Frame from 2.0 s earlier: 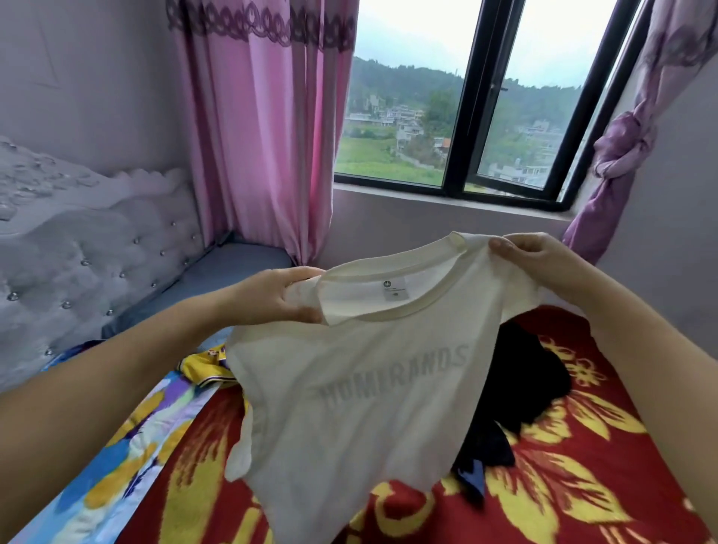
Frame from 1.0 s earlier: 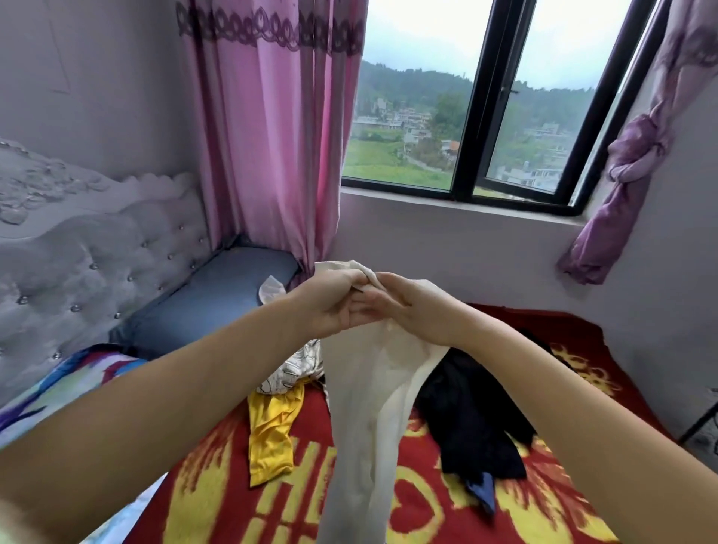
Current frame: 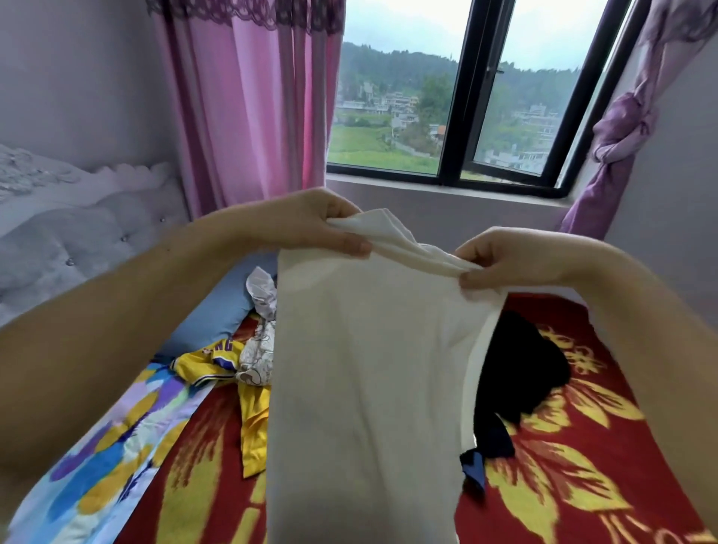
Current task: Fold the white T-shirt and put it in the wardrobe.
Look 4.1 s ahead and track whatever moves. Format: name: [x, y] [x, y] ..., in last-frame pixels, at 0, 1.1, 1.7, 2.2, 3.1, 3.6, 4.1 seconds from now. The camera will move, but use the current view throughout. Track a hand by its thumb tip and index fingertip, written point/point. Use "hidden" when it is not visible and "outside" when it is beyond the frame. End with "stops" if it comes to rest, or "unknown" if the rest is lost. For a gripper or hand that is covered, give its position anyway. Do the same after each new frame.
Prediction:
white T-shirt: [370, 393] [362, 430] [356, 530] [361, 502] [361, 504] outside outside
left hand: [372, 249]/[367, 249] [345, 513]/[339, 500] outside outside/[281, 540] outside outside outside
right hand: [464, 288]/[470, 290] [415, 493]/[413, 497] outside outside/[386, 534] outside outside outside

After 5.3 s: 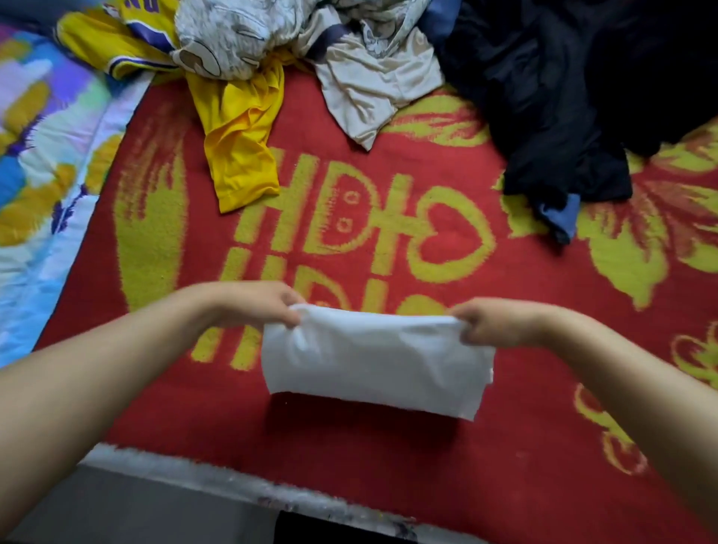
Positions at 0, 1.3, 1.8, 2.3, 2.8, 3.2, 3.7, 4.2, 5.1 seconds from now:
white T-shirt: [376, 359] [374, 333] [368, 332] hidden hidden hidden hidden hidden outside
left hand: [298, 327]/[301, 336] [315, 401]/[340, 361] [306, 324]/[345, 289] outside unknown
right hand: [470, 335]/[444, 340] [414, 428]/[399, 368] [447, 339]/[401, 292] [144, 412]/[51, 401] unknown

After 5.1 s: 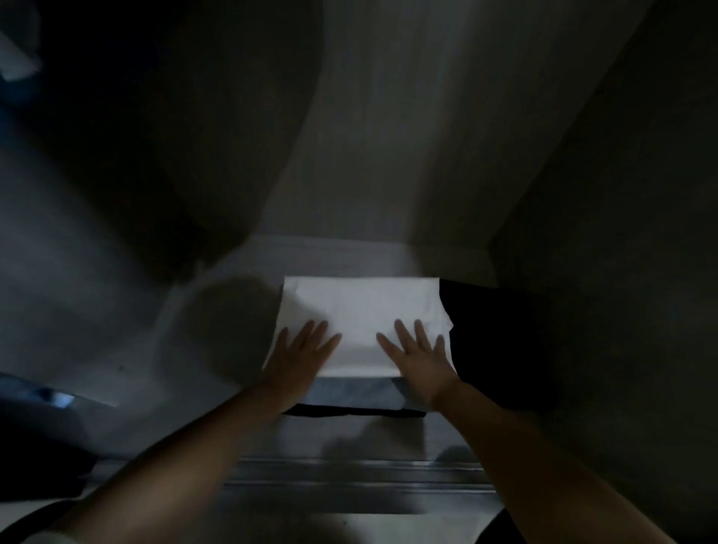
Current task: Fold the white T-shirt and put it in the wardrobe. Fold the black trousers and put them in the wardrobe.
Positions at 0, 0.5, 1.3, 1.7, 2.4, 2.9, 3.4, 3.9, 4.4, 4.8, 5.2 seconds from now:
left hand: [302, 361]/[337, 332] [331, 347]/[340, 317] unknown
right hand: [400, 373]/[380, 332] [403, 359]/[397, 325] unknown

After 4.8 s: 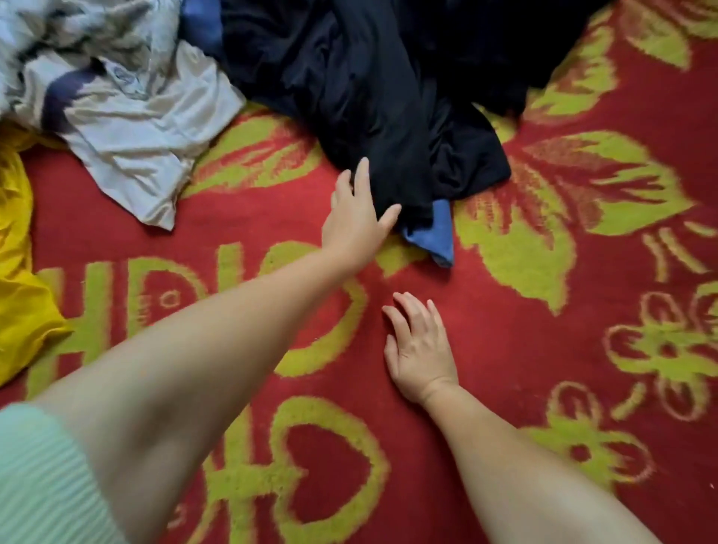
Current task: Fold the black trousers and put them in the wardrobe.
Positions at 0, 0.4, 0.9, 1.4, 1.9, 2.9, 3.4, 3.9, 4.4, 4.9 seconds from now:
black short-sleeved garment: [387, 90] [373, 122] [246, 61] hidden hidden hidden hidden hidden hidden hidden
left hand: [396, 205]/[363, 161] [362, 198]/[351, 215] [217, 331]/[203, 405] unknown
right hand: [391, 335]/[388, 308] [394, 337]/[392, 310] [335, 328]/[381, 239] unknown

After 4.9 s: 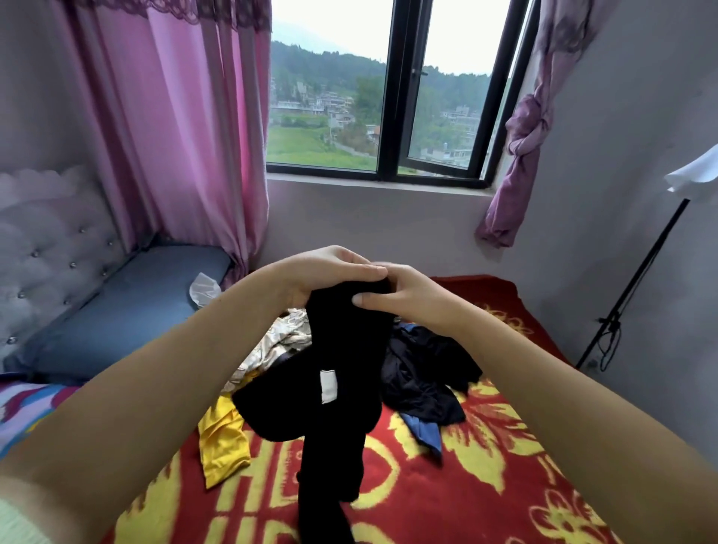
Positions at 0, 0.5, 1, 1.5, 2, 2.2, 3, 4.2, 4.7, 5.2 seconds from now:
black short-sleeved garment: [342, 387] [372, 391] [361, 364] [366, 381] [352, 372] [353, 373] [335, 367] [316, 324] [287, 337] [301, 344]
left hand: [389, 275]/[385, 293] [348, 275]/[357, 286] [340, 293]/[339, 294] [276, 287]/[266, 293] [259, 271]/[271, 274] [261, 255]/[263, 270] [322, 250]/[332, 246] [248, 208]/[254, 216] [225, 237]/[234, 239] [243, 234]/[243, 240]
right hand: [355, 299]/[345, 272] [405, 254]/[390, 254] [406, 232]/[398, 242] [441, 269]/[435, 274] [447, 252]/[444, 263] [442, 248]/[439, 261] [360, 274]/[330, 247] [403, 304]/[398, 286] [429, 322]/[412, 325] [410, 289]/[408, 285]

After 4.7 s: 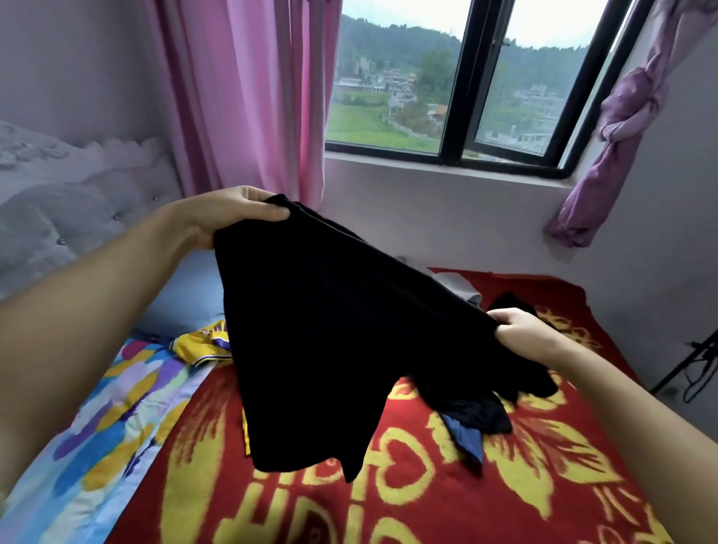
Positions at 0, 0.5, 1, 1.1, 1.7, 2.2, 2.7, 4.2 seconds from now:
black short-sleeved garment: [337, 331] [348, 336] [376, 333] [353, 383] [347, 470] [350, 470] [346, 462] [342, 449]
left hand: [284, 220]/[292, 222] [300, 216]/[300, 222] [321, 326]/[316, 324] [311, 424]/[316, 420] outside outside outside [303, 470]/[304, 459]
right hand: [493, 332]/[472, 332] [471, 290]/[468, 285] [483, 327]/[473, 323] [474, 391]/[465, 387] [469, 525]/[465, 520] [456, 505]/[463, 504] [409, 491]/[405, 482] [384, 485]/[369, 473]

